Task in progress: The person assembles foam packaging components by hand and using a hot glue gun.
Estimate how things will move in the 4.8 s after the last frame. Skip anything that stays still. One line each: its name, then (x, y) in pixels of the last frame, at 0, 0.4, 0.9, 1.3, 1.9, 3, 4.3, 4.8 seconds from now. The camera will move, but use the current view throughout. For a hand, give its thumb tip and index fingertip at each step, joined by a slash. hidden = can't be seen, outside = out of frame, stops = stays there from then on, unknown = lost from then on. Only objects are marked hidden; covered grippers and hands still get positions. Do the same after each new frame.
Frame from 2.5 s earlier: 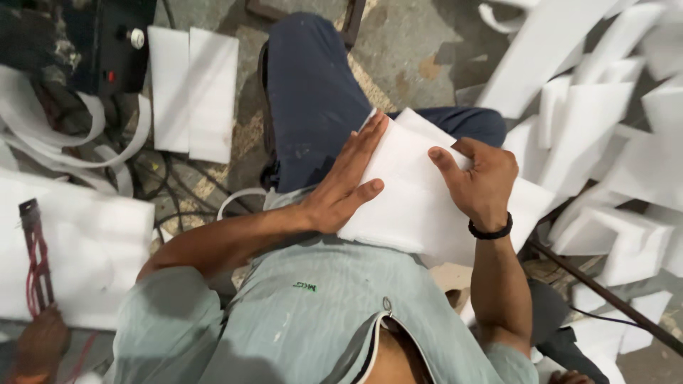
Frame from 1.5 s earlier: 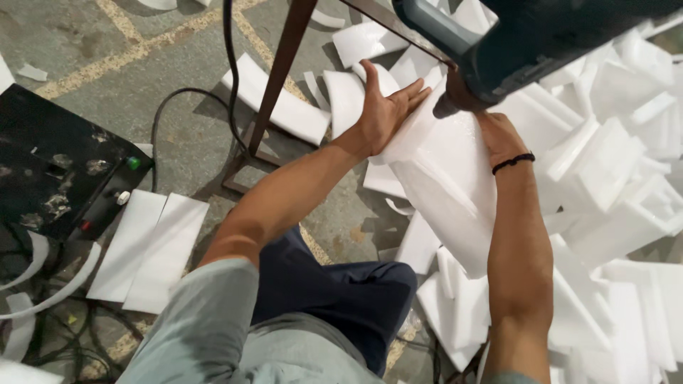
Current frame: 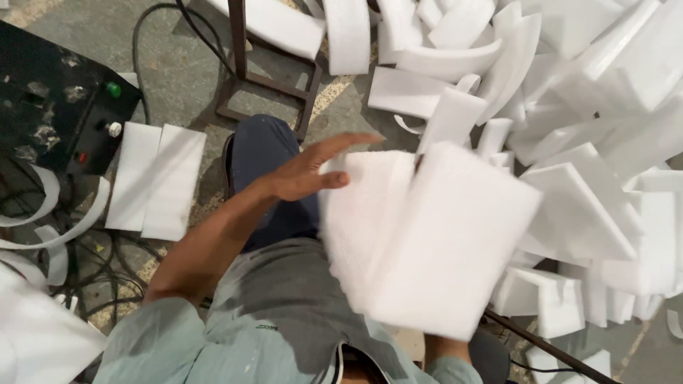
white foam box assembly: (427, 240) (323, 218) (314, 234) (311, 236) (309, 232) (318, 185) (302, 177) (299, 163)
left hand: (348, 178)/(369, 139) (361, 208)/(330, 174) (365, 226)/(365, 194) (374, 243)/(395, 209) (374, 247)/(401, 212) (374, 162)/(395, 146) (355, 116)/(367, 111) (335, 214)/(367, 143)
right hand: (458, 180)/(432, 185) (513, 195)/(461, 164) (413, 227)/(412, 193) (406, 253)/(409, 216) (417, 238)/(412, 209) (418, 146)/(402, 125) (406, 131)/(390, 97) (400, 175)/(384, 133)

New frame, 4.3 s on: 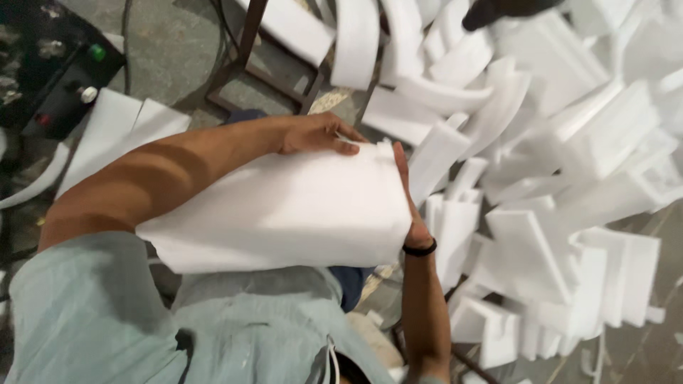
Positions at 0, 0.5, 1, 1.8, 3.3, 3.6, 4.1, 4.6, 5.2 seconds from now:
white foam box assembly: (288, 211) (290, 203) (290, 228) (280, 245) (340, 80) (347, 88) (318, 161) (315, 157) (337, 107)
left hand: (356, 157)/(368, 149) (322, 269)/(367, 194) (309, 271)/(368, 206) (314, 290)/(362, 233) (395, 100)/(435, 30) (398, 107)/(441, 39) (360, 175)/(409, 123) (356, 213)/(406, 123) (374, 174)/(430, 83)
right hand: (410, 189)/(395, 142) (394, 229)/(381, 177) (386, 287)/(401, 196) (365, 294)/(384, 222) (476, 23)/(464, 11) (489, 19)/(460, 8) (456, 111)/(416, 91) (427, 142)/(426, 117) (467, 62)/(456, 54)

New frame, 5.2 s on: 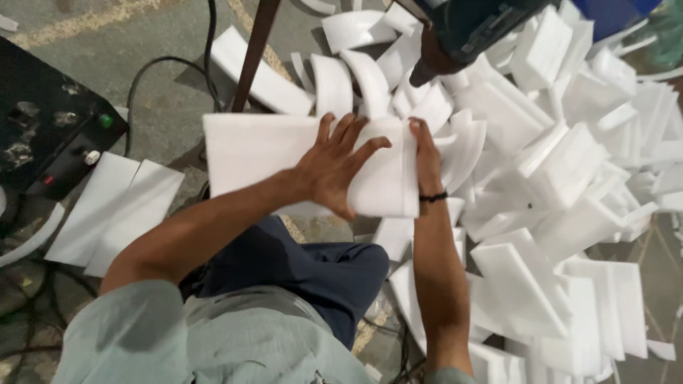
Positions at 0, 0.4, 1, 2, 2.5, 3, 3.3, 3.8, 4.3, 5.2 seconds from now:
white foam box assembly: (312, 165) (317, 168) (199, 227) (280, 246) (300, 229) (313, 171) (326, 152) (305, 191) (298, 201) (285, 206)
left hand: (348, 219)/(384, 139) (355, 217)/(372, 148) (366, 237)/(377, 205) (302, 223)/(304, 209) (338, 200)/(340, 183) (352, 143)/(357, 127) (358, 124)/(363, 105) (344, 161)/(348, 156) (344, 187)/(354, 169) (283, 237)/(300, 140)
right hand: (415, 123)/(406, 117) (410, 121)/(398, 107) (364, 211)/(331, 185) (369, 235)/(379, 217) (395, 201)/(385, 176) (412, 134)/(398, 131) (420, 114)/(412, 113) (394, 148)/(389, 131) (388, 227)/(390, 204) (368, 220)/(368, 213)

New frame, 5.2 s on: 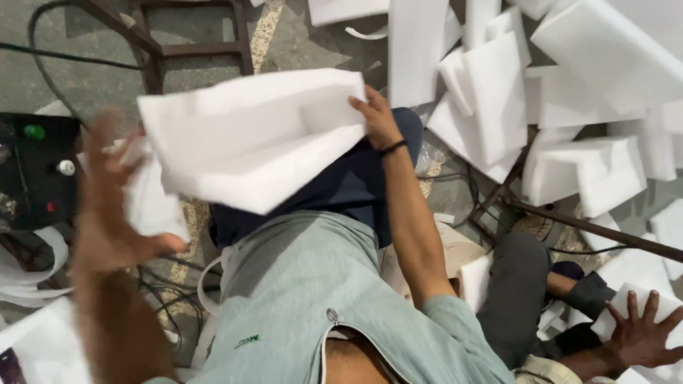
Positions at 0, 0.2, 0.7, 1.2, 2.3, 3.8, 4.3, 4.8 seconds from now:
white foam box assembly: (254, 137) (258, 136) (281, 100) (301, 101) (267, 114) (311, 113) (335, 191) (347, 200)
small white foam end piece: (457, 83) (457, 83) (457, 83) (470, 37) (198, 140) (127, 147) (220, 225) (234, 226)
left hand: (195, 242)/(109, 127) (247, 205)/(213, 133) (261, 161)/(257, 128) (289, 161)/(275, 98) (294, 146)/(247, 73) (246, 138)/(207, 98) (298, 218)/(262, 165) (317, 247)/(272, 184)
right hand: (353, 99)/(351, 88) (343, 104)/(338, 95) (431, 68)/(446, 53) (448, 70)/(465, 50) (312, 147)/(276, 66) (296, 85)/(325, 28) (321, 168)/(345, 144) (335, 195)/(364, 163)

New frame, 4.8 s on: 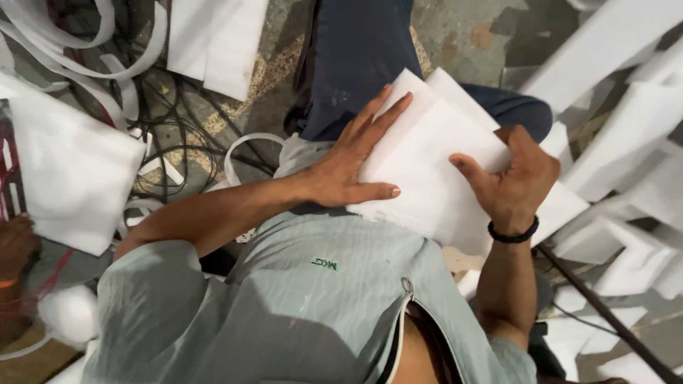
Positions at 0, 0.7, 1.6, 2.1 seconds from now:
white foam box assembly: (459, 171) (475, 179) (490, 166) (666, 15)
small white foam end piece: (390, 128) (395, 137) (424, 131) outside
left hand: (393, 194)/(400, 101) (395, 201)/(401, 122) (440, 127)/(458, 58) outside
right hand: (444, 156)/(495, 145) (457, 164)/(486, 143) (517, 83)/(513, 123) outside

